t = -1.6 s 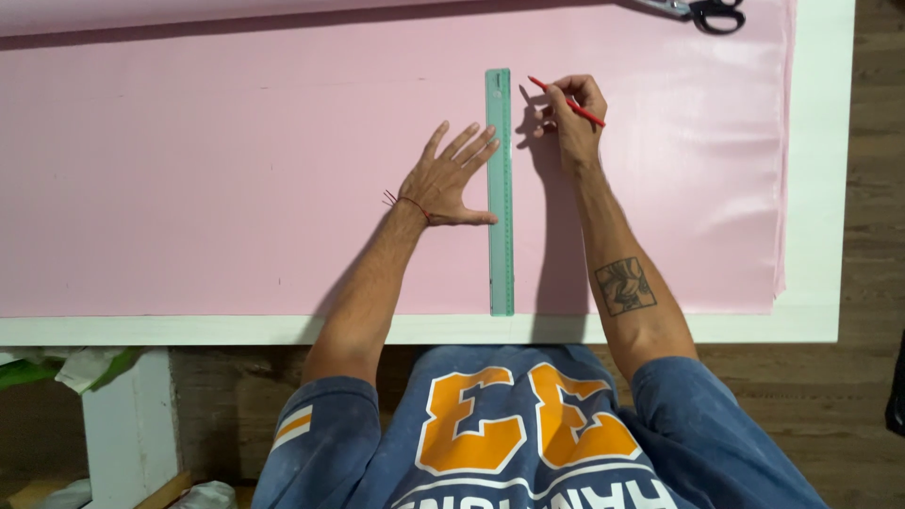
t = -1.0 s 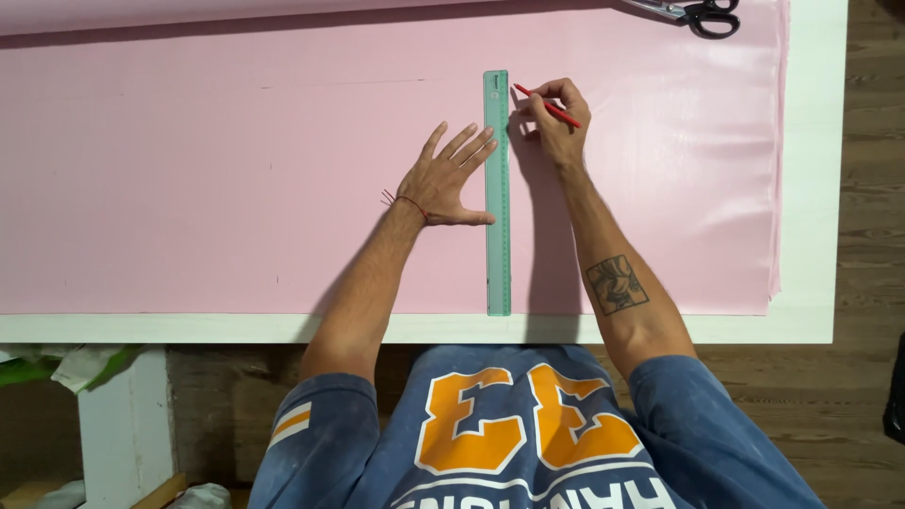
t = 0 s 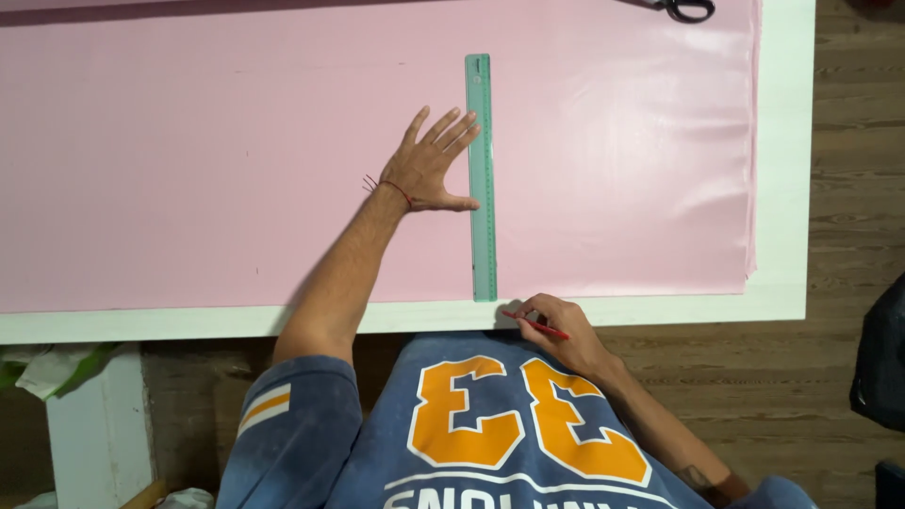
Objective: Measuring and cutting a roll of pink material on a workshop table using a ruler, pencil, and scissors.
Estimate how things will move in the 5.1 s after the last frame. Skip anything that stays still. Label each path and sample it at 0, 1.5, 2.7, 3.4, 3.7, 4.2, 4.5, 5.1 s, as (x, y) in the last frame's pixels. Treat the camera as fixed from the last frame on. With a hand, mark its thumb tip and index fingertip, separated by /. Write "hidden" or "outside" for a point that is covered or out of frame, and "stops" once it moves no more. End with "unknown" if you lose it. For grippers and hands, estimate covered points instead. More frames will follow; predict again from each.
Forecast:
green plastic ruler: (482, 178) (350, 185) (345, 180) (346, 176) (345, 179) (350, 184) (349, 186) (350, 178)
red pencil: (536, 325) (419, 287) (413, 285) (414, 279) (417, 286) (406, 113) (392, 97) (406, 206)
left hand: (479, 208)/(477, 128) (346, 218)/(345, 136) (343, 207)/(339, 134) (346, 205)/(340, 131) (345, 211)/(338, 134) (348, 211)/(345, 136) (347, 213)/(343, 139) (349, 207)/(343, 132)
right hand: (516, 321)/(520, 320) (374, 299)/(406, 276) (365, 304)/(402, 273) (367, 300)/(402, 269) (379, 291)/(398, 274) (388, 100)/(398, 100) (379, 90)/(390, 91) (389, 199)/(399, 203)

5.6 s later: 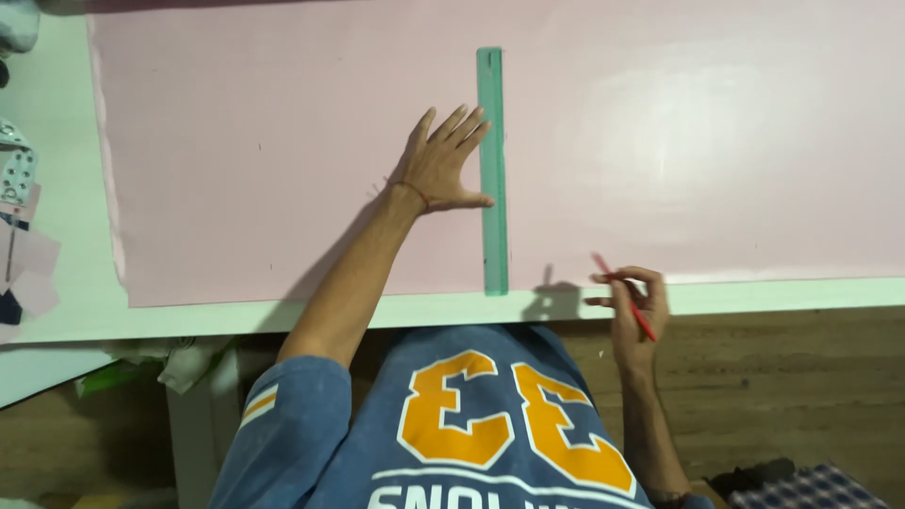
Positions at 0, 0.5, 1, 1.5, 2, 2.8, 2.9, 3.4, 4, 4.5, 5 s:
green plastic ruler: (493, 171) (377, 208) (362, 219) (408, 207) (432, 197) (429, 194) (429, 193) (428, 192) (431, 193) (426, 194) (424, 196)
red pencil: (624, 297) (652, 291) (634, 272) (506, 295) (487, 280) (483, 279) (484, 279) (495, 277) (532, 200) (475, 95) (495, 252)
left hand: (493, 207)/(485, 127) (380, 235)/(365, 161) (369, 247)/(351, 165) (410, 237)/(406, 155) (435, 227)/(427, 149) (437, 229)/(428, 151) (436, 230)/(428, 151) (433, 237)/(427, 146) (438, 227)/(431, 149) stops
right hand: (616, 279)/(622, 272) (625, 274)/(629, 268) (616, 279)/(597, 282) (472, 329)/(510, 317) (457, 314)/(495, 298) (454, 312)/(492, 298) (453, 311)/(492, 298) (457, 315)/(498, 294) (507, 191)/(510, 194) (460, 89)/(464, 88) (476, 260)/(482, 255)

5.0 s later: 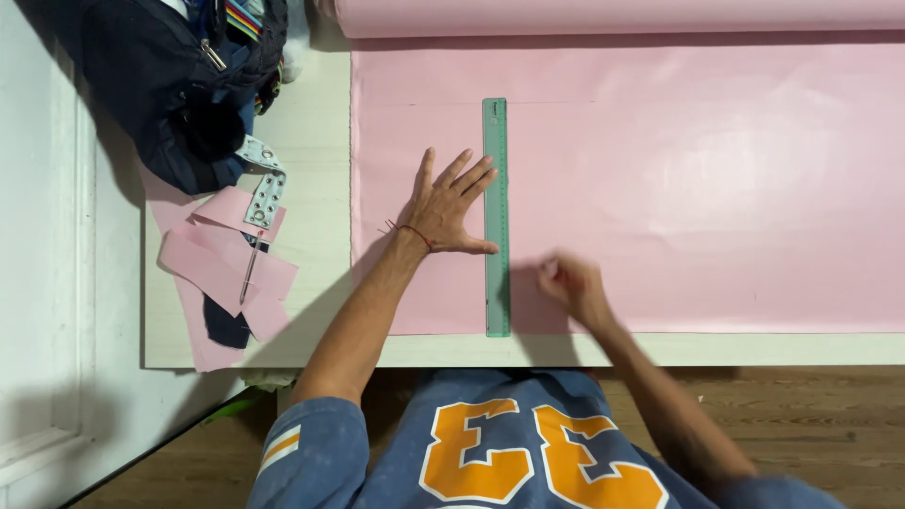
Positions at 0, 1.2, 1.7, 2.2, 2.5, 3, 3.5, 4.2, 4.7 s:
green plastic ruler: (496, 218) (429, 225) (458, 268) (530, 306) (567, 290) (610, 303) stops
red pencil: (554, 274) (617, 361) (616, 367) (668, 402) (735, 489) (787, 501) (743, 377) (680, 260) (680, 260)
left hand: (497, 250)/(493, 173) (417, 288)/(390, 254) (459, 297)/(448, 278) (529, 338)/(513, 287) (576, 313)/(537, 261) (639, 382)/(640, 362) (698, 368)/(693, 366) (631, 355)/(629, 382) (881, 359)/(845, 318)
right hand: (534, 282)/(540, 277) (600, 334)/(597, 332) (597, 342)/(594, 338) (645, 385)/(628, 381) (696, 465)/(678, 450) (703, 461)/(706, 450) (760, 443)/(778, 406) outside outside

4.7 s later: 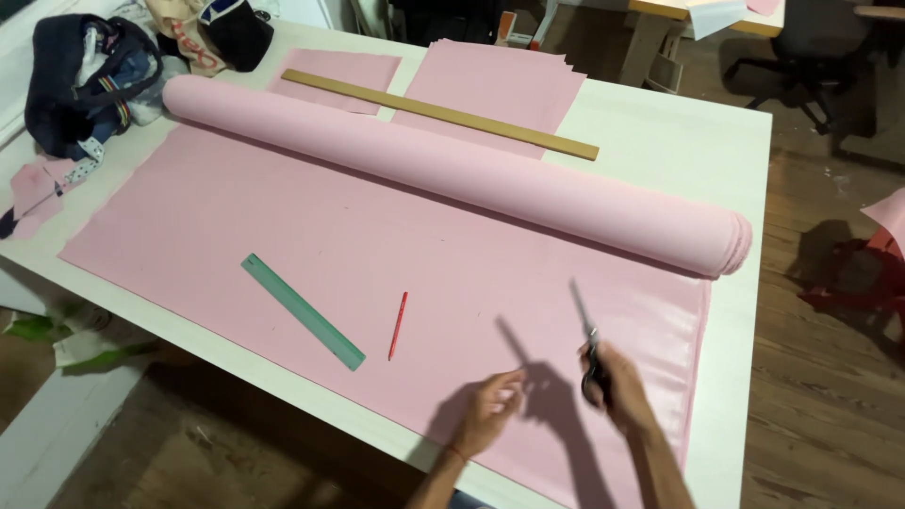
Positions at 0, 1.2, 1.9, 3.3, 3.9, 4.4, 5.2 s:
black-handled scissors: (591, 346) (664, 492) (626, 470) (628, 454) stops
left hand: (521, 397)/(522, 373) (608, 465)/(610, 449) (610, 447)/(612, 446) (614, 446)/(614, 445) stops
right hand: (604, 344)/(581, 357) outside (602, 508)/outside (606, 489)/(594, 506) (603, 488)/(590, 504) (604, 487)/(592, 499) (609, 481)/(597, 496)

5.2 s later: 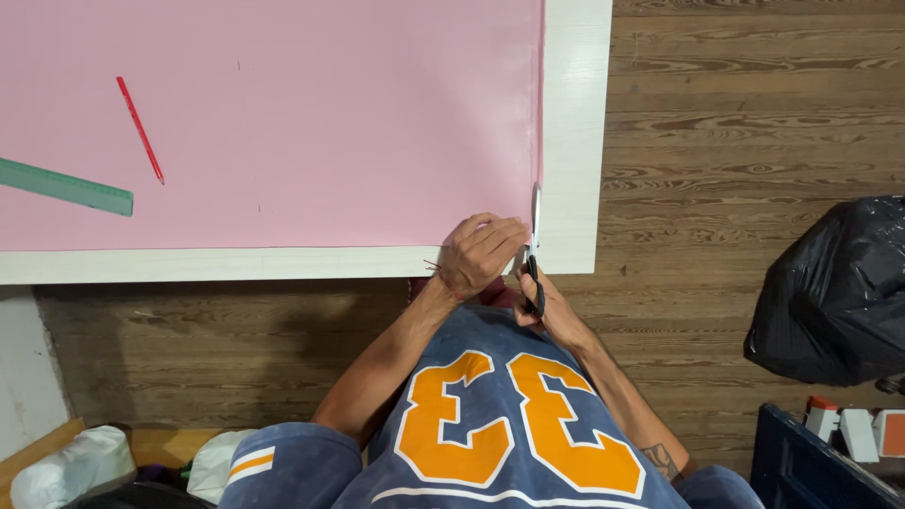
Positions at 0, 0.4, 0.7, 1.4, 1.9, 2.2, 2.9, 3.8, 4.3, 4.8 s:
black-handled scissors: (532, 254) (532, 251) (532, 248) (535, 247) (533, 245) (532, 246) (536, 239) (544, 237) (545, 234) (551, 240)
left hand: (523, 238)/(527, 236) (523, 239)/(527, 236) (520, 242)/(526, 240) (517, 239)/(524, 237) (518, 237)/(524, 237) (518, 241)/(525, 238) (516, 241)/(525, 239) (513, 264)/(535, 243) (515, 266)/(526, 240) (534, 284)/(525, 260)
right hand: (527, 271)/(519, 285) (528, 269)/(518, 281) (527, 266)/(518, 279) (532, 264)/(523, 280) (527, 263)/(520, 275) (524, 263)/(519, 276) (526, 258)/(521, 271) (548, 240)/(527, 278) (542, 244)/(524, 259) (545, 257)/(532, 249)

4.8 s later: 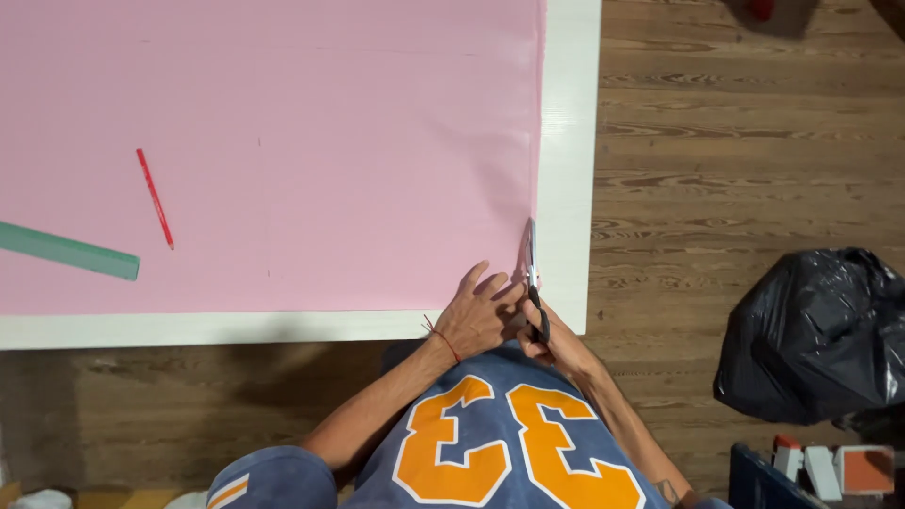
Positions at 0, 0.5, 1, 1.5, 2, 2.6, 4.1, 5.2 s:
black-handled scissors: (533, 283) (532, 276) (533, 274) (534, 264) (533, 257) (534, 240) (538, 223) (543, 213)
left hand: (516, 323)/(508, 301) (515, 317)/(508, 300) (506, 314)/(499, 311) (512, 326)/(500, 306) (521, 334)/(502, 307) (529, 329)/(508, 304) (525, 342)/(525, 307) (524, 345)/(533, 319)
right hand: (528, 298)/(515, 290) (526, 292)/(511, 287) (529, 291)/(512, 296) (528, 280)/(512, 288) (529, 272)/(512, 277) (529, 256)/(513, 257) (532, 236)/(515, 244) (537, 224)/(518, 232)

